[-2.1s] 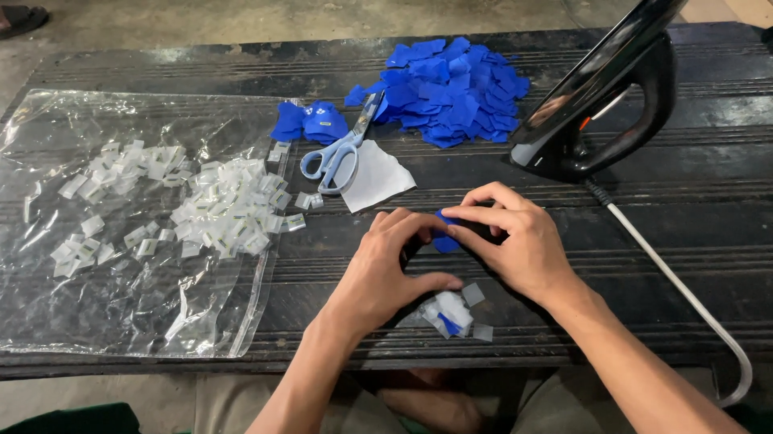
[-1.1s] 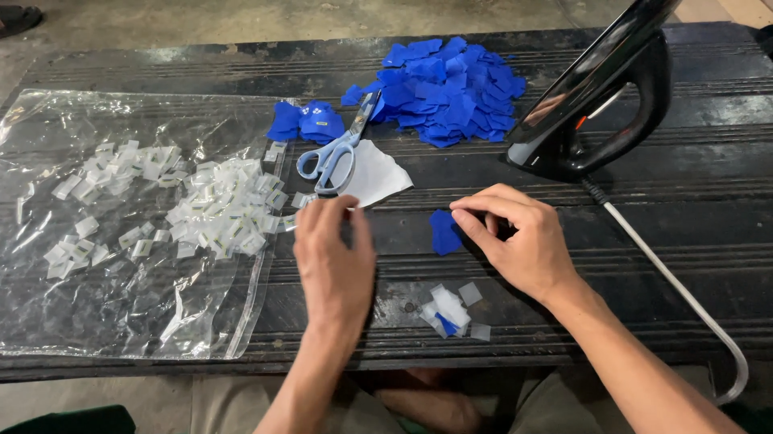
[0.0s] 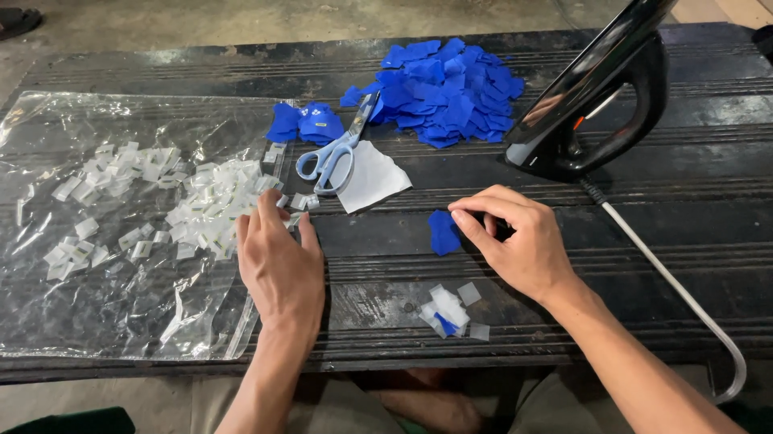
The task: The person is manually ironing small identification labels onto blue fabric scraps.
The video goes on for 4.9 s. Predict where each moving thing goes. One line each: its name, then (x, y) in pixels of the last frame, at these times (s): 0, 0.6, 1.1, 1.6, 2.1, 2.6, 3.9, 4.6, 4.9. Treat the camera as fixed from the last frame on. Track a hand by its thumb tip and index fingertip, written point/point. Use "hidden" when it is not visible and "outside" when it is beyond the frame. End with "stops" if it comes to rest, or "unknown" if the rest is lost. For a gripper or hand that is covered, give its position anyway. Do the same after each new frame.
small translucent label: (292, 221) hidden hidden hidden (458, 227) (449, 228) (442, 231) stops
left hand: (302, 222)/(279, 199) (311, 188)/(305, 165) (465, 227)/(460, 193) (461, 231)/(458, 215) (447, 216)/(427, 186) (442, 225)/(425, 193) (442, 248)/(432, 219) stops
right hand: (453, 212)/(451, 210) (454, 211)/(451, 209) (444, 242)/(449, 203) (452, 232)/(458, 214) (452, 231)/(465, 225) (448, 233)/(453, 232) (442, 239)/(440, 213) stops

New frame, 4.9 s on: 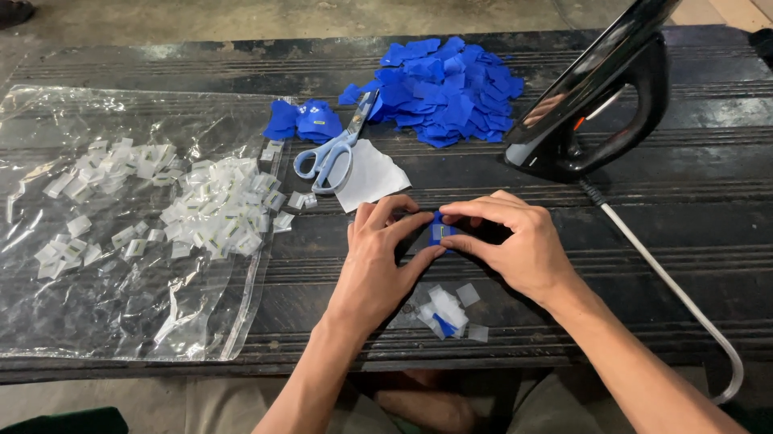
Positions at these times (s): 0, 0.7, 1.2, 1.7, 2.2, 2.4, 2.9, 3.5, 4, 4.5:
white pressing cloth: (370, 175) (370, 175) (370, 175) (378, 171) (446, 208) (447, 222) (449, 234) stops
left hand: (440, 250)/(430, 219) (438, 248)/(430, 218) (407, 225)/(412, 202) (387, 203)/(386, 156) (459, 238)/(490, 207) (454, 258)/(483, 236) (453, 252)/(456, 233) (433, 251)/(423, 223) (437, 244)/(434, 216) (437, 252)/(433, 221)
right hand: (442, 239)/(440, 208) (447, 246)/(448, 201) (462, 207)/(459, 189) (472, 199)/(461, 192) (486, 183)/(473, 171) (470, 210)/(470, 189) (473, 217)/(469, 202) (458, 227)/(467, 208) (452, 242)/(460, 220) (454, 242)/(460, 221)

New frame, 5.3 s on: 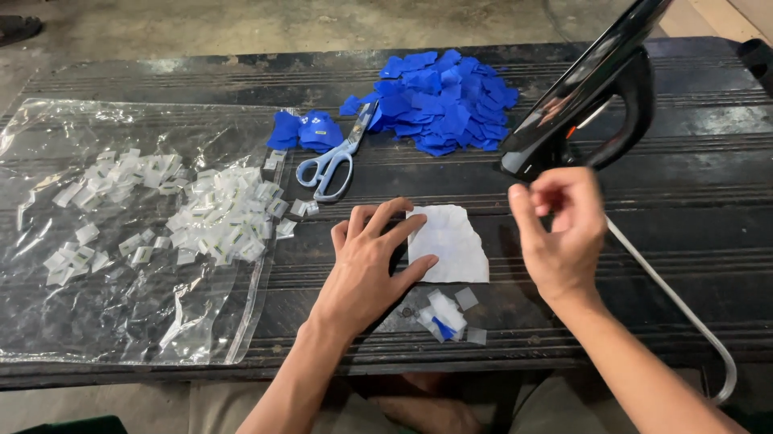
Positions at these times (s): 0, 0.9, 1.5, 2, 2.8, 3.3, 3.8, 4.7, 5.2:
black clothes iron: (583, 102) (566, 98) (554, 184) (552, 210) (555, 211) (550, 212) (552, 211) (576, 142) (588, 95)
right hand: (514, 185)/(532, 186) (589, 73)/(610, 105) (520, 142)/(582, 147) (512, 190)/(577, 179) (512, 191)/(579, 180) (507, 194)/(574, 182) (512, 194)/(574, 180) (596, 80)/(623, 112) (672, 62)/(643, 91)

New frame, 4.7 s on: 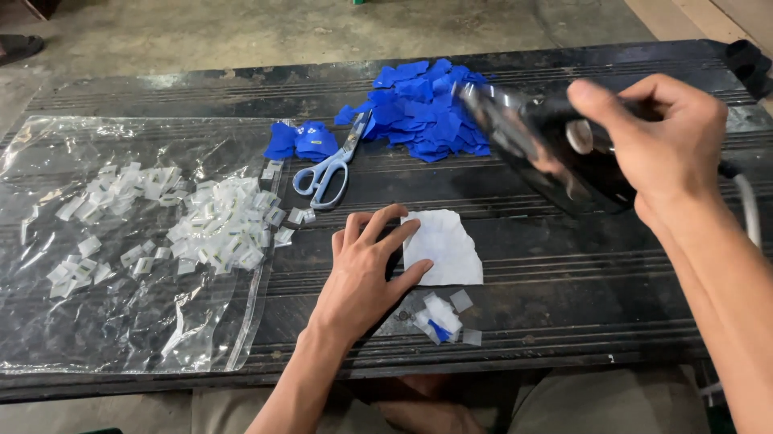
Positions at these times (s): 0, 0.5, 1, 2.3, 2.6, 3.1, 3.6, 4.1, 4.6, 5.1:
white pressing cloth: (441, 247) (441, 247) (441, 247) (427, 223) (421, 218) (369, 178) stops
black clothes iron: (562, 145) (572, 100) (580, 104) (577, 111) stops
left hand: (429, 264)/(420, 227) (430, 264)/(421, 227) (430, 263)/(421, 226) (413, 243)/(416, 244) (407, 237)/(406, 229) (360, 210)/(365, 206) (441, 258)/(432, 220) (459, 292)/(440, 227) (435, 253)/(420, 222) (432, 259)/(427, 228)
right hand: (578, 85)/(606, 116) (648, 67)/(623, 94) (655, 98)/(618, 118) (480, 231)/(472, 240) (461, 247)/(446, 244) (460, 247)/(444, 245) (466, 232)/(453, 226) (470, 231)/(455, 229) (444, 244)/(434, 209) (443, 244)/(444, 226)

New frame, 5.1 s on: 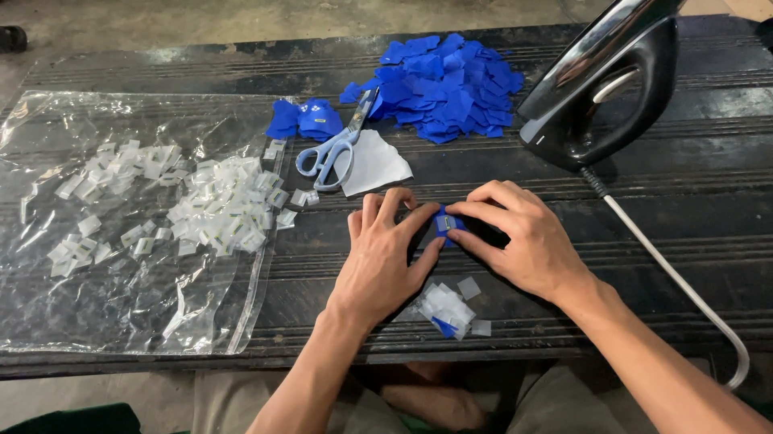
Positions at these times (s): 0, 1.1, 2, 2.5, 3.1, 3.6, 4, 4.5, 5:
left hand: (440, 245)/(435, 213) (440, 246)/(437, 213) (440, 248)/(436, 213) (440, 246)/(436, 213) (440, 248)/(437, 214) (440, 247)/(436, 209) (441, 247)/(438, 234) (442, 249)/(446, 245) (444, 249)/(444, 249)

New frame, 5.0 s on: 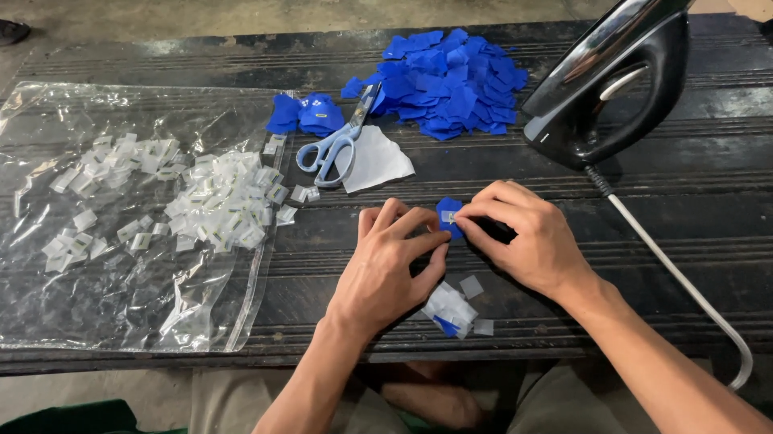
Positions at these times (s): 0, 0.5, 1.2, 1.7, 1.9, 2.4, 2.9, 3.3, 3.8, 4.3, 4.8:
small translucent label: (448, 217) (449, 216) (456, 208) (460, 209) (458, 210) (476, 201) (474, 205) (474, 204) (474, 206) (473, 206) (475, 228)
left hand: (447, 247)/(446, 246) (447, 247)/(447, 245) (446, 246)/(449, 243) (446, 247)/(449, 238) (443, 249)/(449, 239) (446, 254)/(450, 227) (447, 252)/(449, 241) (446, 253)/(456, 225) (446, 252)/(455, 223) (446, 252)/(456, 220) (438, 249)/(454, 233)
right hand: (458, 218)/(458, 219) (457, 214)/(459, 216) (468, 197)/(464, 202) (470, 200)/(474, 204) (466, 202)/(468, 204) (484, 194)/(491, 204) (482, 197)/(491, 207) (481, 197)/(489, 208) (481, 199)/(489, 209) (481, 197)/(489, 209) (475, 218)/(488, 228)

